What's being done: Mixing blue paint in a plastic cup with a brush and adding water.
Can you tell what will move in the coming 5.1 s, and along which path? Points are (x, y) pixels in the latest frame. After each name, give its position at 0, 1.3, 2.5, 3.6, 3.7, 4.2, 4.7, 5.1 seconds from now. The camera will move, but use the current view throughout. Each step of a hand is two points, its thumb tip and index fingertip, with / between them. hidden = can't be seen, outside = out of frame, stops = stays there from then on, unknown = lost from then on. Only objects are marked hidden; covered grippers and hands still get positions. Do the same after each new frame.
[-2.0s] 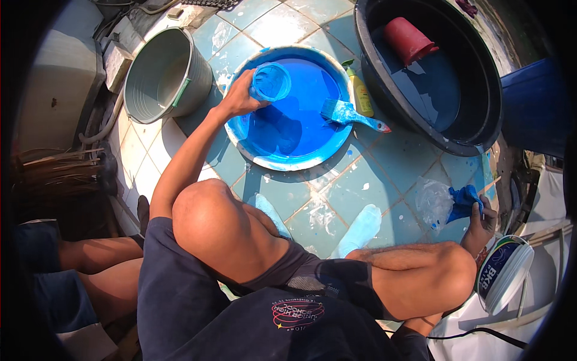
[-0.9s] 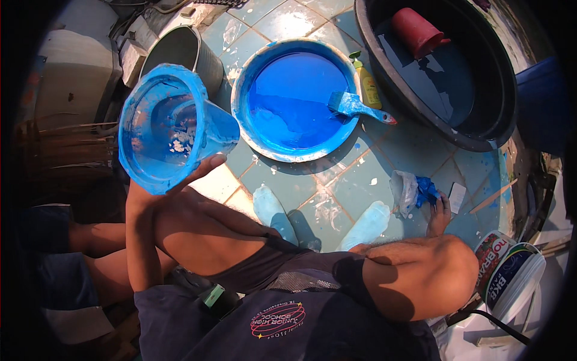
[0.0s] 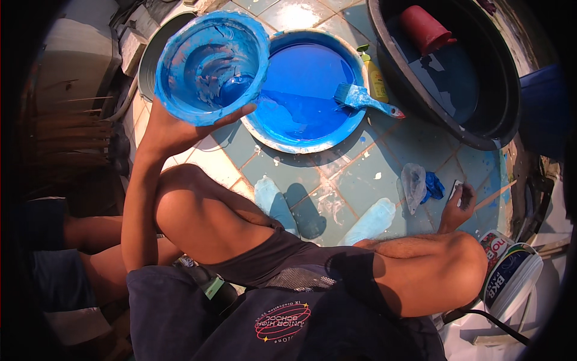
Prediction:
paint-stained plastic cup: (213, 69) (233, 78) (247, 70) (245, 71) (240, 73) (241, 69) (249, 65) (243, 67)
wide paintbrush with red-tipped handle: (366, 100) (319, 65) (368, 83) (312, 107) (309, 110) (358, 91) (353, 108) (342, 106)
left hand: (249, 110)/(231, 55) (233, 100)/(230, 57) (239, 99)/(241, 53) (234, 102)/(240, 50) (229, 103)/(233, 52) (236, 98)/(234, 49) (247, 95)/(244, 48) (239, 99)/(237, 49)
right hand: (459, 188)/(463, 182) (334, 78)/(331, 66) (382, 91)/(380, 94) (321, 117)/(321, 107) (323, 122)/(323, 113) (373, 88)/(371, 96) (376, 118)/(368, 120) (363, 117)/(357, 116)

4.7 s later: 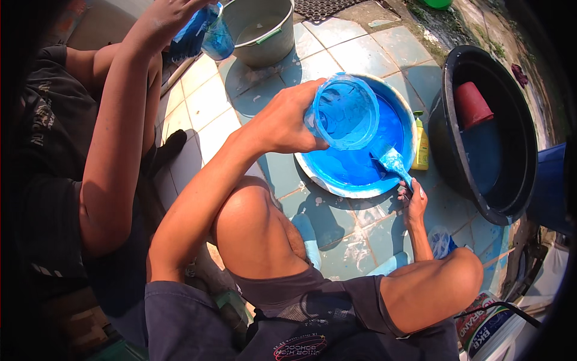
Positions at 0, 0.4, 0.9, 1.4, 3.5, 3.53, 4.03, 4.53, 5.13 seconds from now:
paint-stained plastic cup: (343, 112) (337, 111) (335, 113) (338, 113) (402, 103) (401, 104) (391, 96) (385, 94) (382, 93)
wide paintbrush with red-tipped handle: (397, 166) (389, 163) (395, 167) (408, 161) (514, 110) (514, 109) (514, 104) (511, 100) (510, 96)
left hand: (332, 140)/(342, 92) (323, 141)/(335, 90) (320, 145)/(337, 95) (323, 144)/(339, 94) (425, 135)/(404, 99) (425, 133)/(403, 98) (417, 122)/(395, 90) (413, 118)/(382, 83) (409, 116)/(379, 84)
right hand: (414, 179)/(406, 179) (405, 176)/(397, 173) (404, 183)/(402, 175) (426, 184)/(415, 180) (540, 157)/(527, 151) (540, 157)/(528, 151) (542, 157)/(531, 150) (540, 155)/(529, 144) (540, 153)/(529, 140)

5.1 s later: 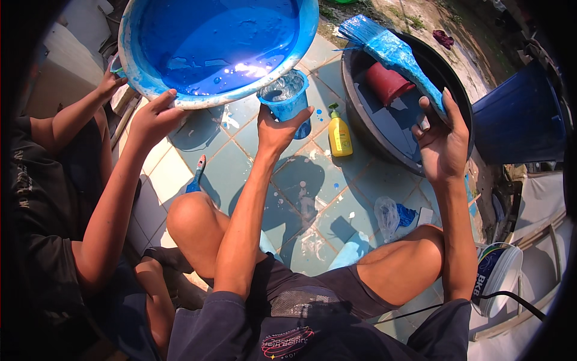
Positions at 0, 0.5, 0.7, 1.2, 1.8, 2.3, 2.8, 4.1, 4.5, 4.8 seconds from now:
wide paintbrush with red-tipped handle: (398, 58) (396, 56) (397, 56) (394, 56) (393, 55) (389, 54) (388, 55) stops
right hand: (448, 95)/(433, 89) (447, 93)/(431, 89) (447, 93)/(431, 88) (445, 91)/(430, 88) (443, 90)/(429, 90) (440, 88)/(425, 88) stops

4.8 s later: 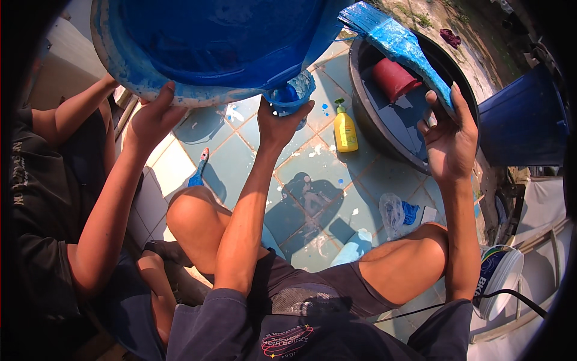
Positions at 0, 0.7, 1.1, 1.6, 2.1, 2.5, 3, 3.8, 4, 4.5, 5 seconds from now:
paint-stained plastic cup: (289, 95) (289, 96) (290, 91) (317, 108) (343, 134) (359, 156) (358, 161) (356, 155) (348, 157) (323, 159) (293, 181)
wide paintbrush with red-tipped handle: (403, 48) (401, 49) (400, 49) (376, 90) (389, 141) (367, 154) (363, 167) (361, 160) (354, 151) (330, 146) (292, 169)
left hand: (313, 105)/(283, 83) (312, 104)/(284, 86) (315, 108)/(288, 85) (332, 125)/(309, 92) (345, 150)/(331, 116) (357, 172)/(354, 133) (359, 177)/(358, 141) (362, 177)/(357, 138) (358, 178)/(354, 140) (336, 179)/(326, 140) (310, 199)/(294, 160)
right hand: (456, 90)/(441, 85) (454, 90)/(439, 87) (454, 91)/(437, 86) (427, 103)/(407, 105) (418, 138)/(414, 144) (382, 162)/(383, 154) (375, 175)/(372, 166) (373, 169)/(371, 151) (396, 150)/(397, 124) (415, 111)/(421, 95) (405, 86)/(407, 82)

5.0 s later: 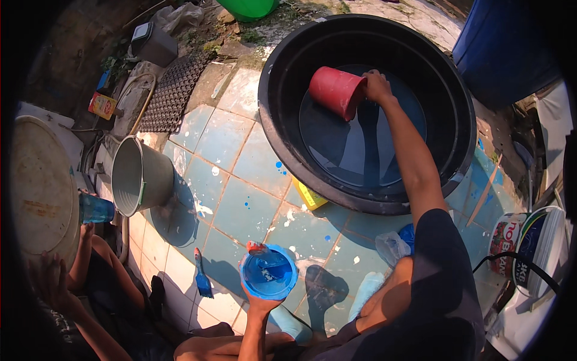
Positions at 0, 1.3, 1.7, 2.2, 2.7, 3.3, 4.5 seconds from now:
paint-stained plastic cup: (269, 273) (266, 242) (271, 218) (302, 186) (301, 173) (299, 176) (298, 195)
wide paintbrush with red-tipped handle: (263, 261) (262, 223) (266, 199) (291, 159) (292, 156) (290, 163) (283, 174)
red water dipper: (338, 92) (366, 141) (336, 133) (348, 117) (310, 142) (304, 133) (351, 82)
left hand: (294, 281)/(262, 253) (295, 252)/(257, 224) (304, 233)/(263, 206) (334, 197)/(287, 172) (337, 181)/(290, 157) (333, 182)/(285, 161) (332, 203)/(283, 180)
right hand: (363, 87)/(364, 79) (372, 147)/(384, 140) (358, 138)/(369, 145) (396, 139)/(403, 107) (381, 156)/(395, 119) (386, 163)/(395, 130) (377, 99)/(382, 113)

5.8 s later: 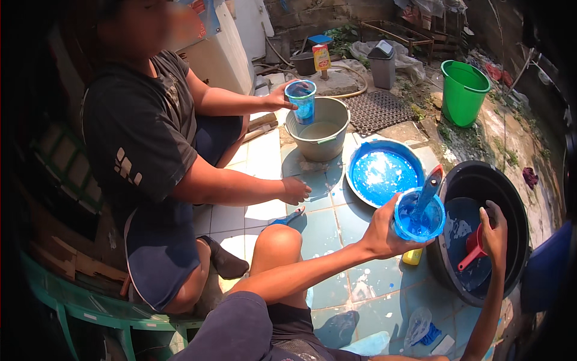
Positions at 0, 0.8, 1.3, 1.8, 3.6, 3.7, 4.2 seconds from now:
paint-stained plastic cup: (419, 216) (396, 238) (386, 262) (384, 262) stops
wide paintbrush with red-tipped handle: (426, 197) (400, 242) (390, 267) (393, 259) (379, 263) stops
left hand: (427, 243)/(418, 195) (400, 256)/(402, 224) (389, 275)/(386, 248) (386, 277)/(384, 249) (381, 280)/(382, 255) (381, 279)/(383, 257) (381, 281)/(381, 252)
right hand: (480, 210)/(484, 203) (401, 246)/(407, 243) (391, 272)/(396, 271) (396, 259)/(399, 259) (391, 270)/(393, 267) (387, 276)/(388, 271) (384, 279)/(383, 273)

